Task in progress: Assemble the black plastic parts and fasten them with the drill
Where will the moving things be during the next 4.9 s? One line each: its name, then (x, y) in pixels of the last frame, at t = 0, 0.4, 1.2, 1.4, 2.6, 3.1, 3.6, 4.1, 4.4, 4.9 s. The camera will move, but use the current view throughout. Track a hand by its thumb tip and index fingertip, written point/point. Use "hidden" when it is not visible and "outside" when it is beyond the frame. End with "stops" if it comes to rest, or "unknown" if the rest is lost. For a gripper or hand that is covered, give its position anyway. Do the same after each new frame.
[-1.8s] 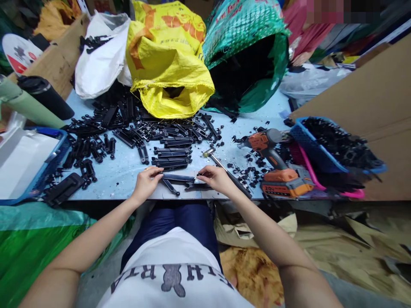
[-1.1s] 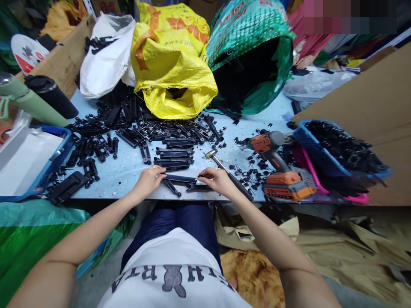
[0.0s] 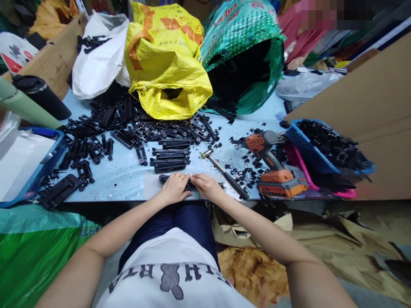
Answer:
small hammer with black grip: (225, 174) (225, 174) (225, 174) (225, 174) (222, 170) (218, 198) (232, 177) stops
black plastic hinged assembly: (183, 182) (179, 184) (175, 183) (175, 184) (187, 186) (189, 186) (188, 182) (205, 257) (178, 185) (169, 164)
left hand: (192, 192)/(192, 176) (175, 192)/(171, 195) (169, 186)/(168, 191) (170, 187)/(167, 191) (182, 184)/(185, 177) (183, 184)/(185, 177) (186, 188)/(179, 178) (185, 270)/(200, 233) (183, 196)/(182, 178) (175, 171)/(178, 162)
right hand: (193, 183)/(188, 180) (176, 187)/(169, 176) (166, 183)/(159, 173) (165, 180)/(158, 171) (221, 170)/(222, 169) (220, 195)/(220, 201) (198, 193)/(208, 187) (205, 226)/(185, 217) (168, 173)/(166, 150) (153, 128)/(153, 124)

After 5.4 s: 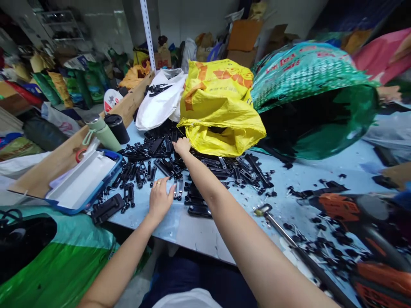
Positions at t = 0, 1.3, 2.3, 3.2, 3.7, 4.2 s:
black plastic hinged assembly: hidden (236, 231) (224, 222) (207, 235) (210, 234) (213, 233)
left hand: (172, 185)/(169, 178) (201, 220)/(197, 225) (235, 244)/(238, 226) (198, 236)/(202, 222) unknown
right hand: (174, 142)/(177, 142) (242, 249)/(232, 233) (237, 254)/(237, 225) (260, 158)/(262, 151) (264, 146)/(265, 142) (267, 169)/(271, 166)

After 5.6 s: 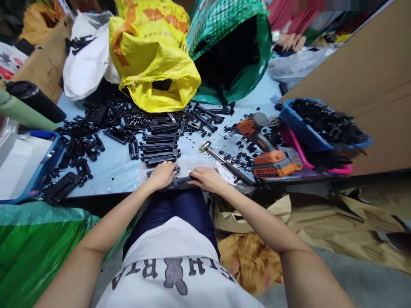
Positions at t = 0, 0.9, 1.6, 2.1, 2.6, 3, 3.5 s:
black plastic hinged assembly: (181, 181) (175, 177) (176, 176) (176, 176) (176, 174) (175, 174) (183, 176)
left hand: (176, 171)/(178, 165) (181, 181)/(177, 170) (196, 133)/(197, 132) (153, 167)/(149, 165) (157, 172)/(160, 167) (156, 174)/(161, 170) (178, 182)/(178, 170)
right hand: (189, 182)/(191, 177) (186, 176)/(187, 174) (213, 133)/(213, 134) (190, 153)/(191, 153) (188, 169)/(185, 170) (187, 175)/(184, 172) (190, 182)/(195, 172)

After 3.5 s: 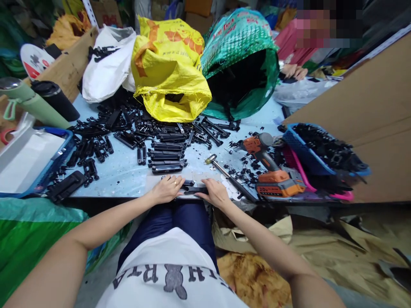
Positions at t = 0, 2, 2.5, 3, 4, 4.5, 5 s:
orange and grey cordless drill: (268, 163) hidden (185, 122) (173, 132) (164, 158) (200, 135) (215, 133)
left hand: (183, 192)/(185, 180) (190, 153)/(179, 142) (193, 157)/(180, 143) (192, 162)/(179, 147) (186, 175)/(179, 162) (180, 162)/(173, 149) (174, 152)/(174, 143)

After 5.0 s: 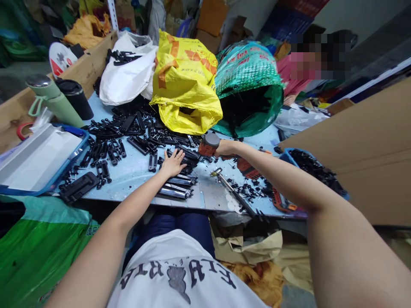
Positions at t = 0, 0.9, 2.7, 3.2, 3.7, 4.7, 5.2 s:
orange and grey cordless drill: (228, 152) (214, 163) (283, 183) (272, 181) (270, 185) stops
left hand: (186, 164)/(186, 155) (191, 194)/(184, 174) (187, 196)/(187, 182) unknown
right hand: (216, 159)/(213, 155) (204, 174)/(204, 170) (303, 191)/(296, 196) (268, 177)/(276, 177) (217, 158)/(220, 153) (188, 160)/(185, 153) (181, 170)/(179, 163)

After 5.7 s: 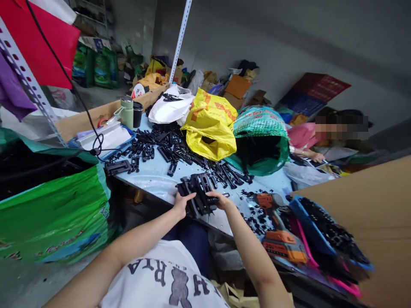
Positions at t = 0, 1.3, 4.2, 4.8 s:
left hand: (195, 194)/(188, 191) (66, 161)/(35, 142) unknown
right hand: (206, 196)/(201, 191) (102, 193)/(101, 183) (212, 201)/(211, 197) (192, 159)/(191, 158)

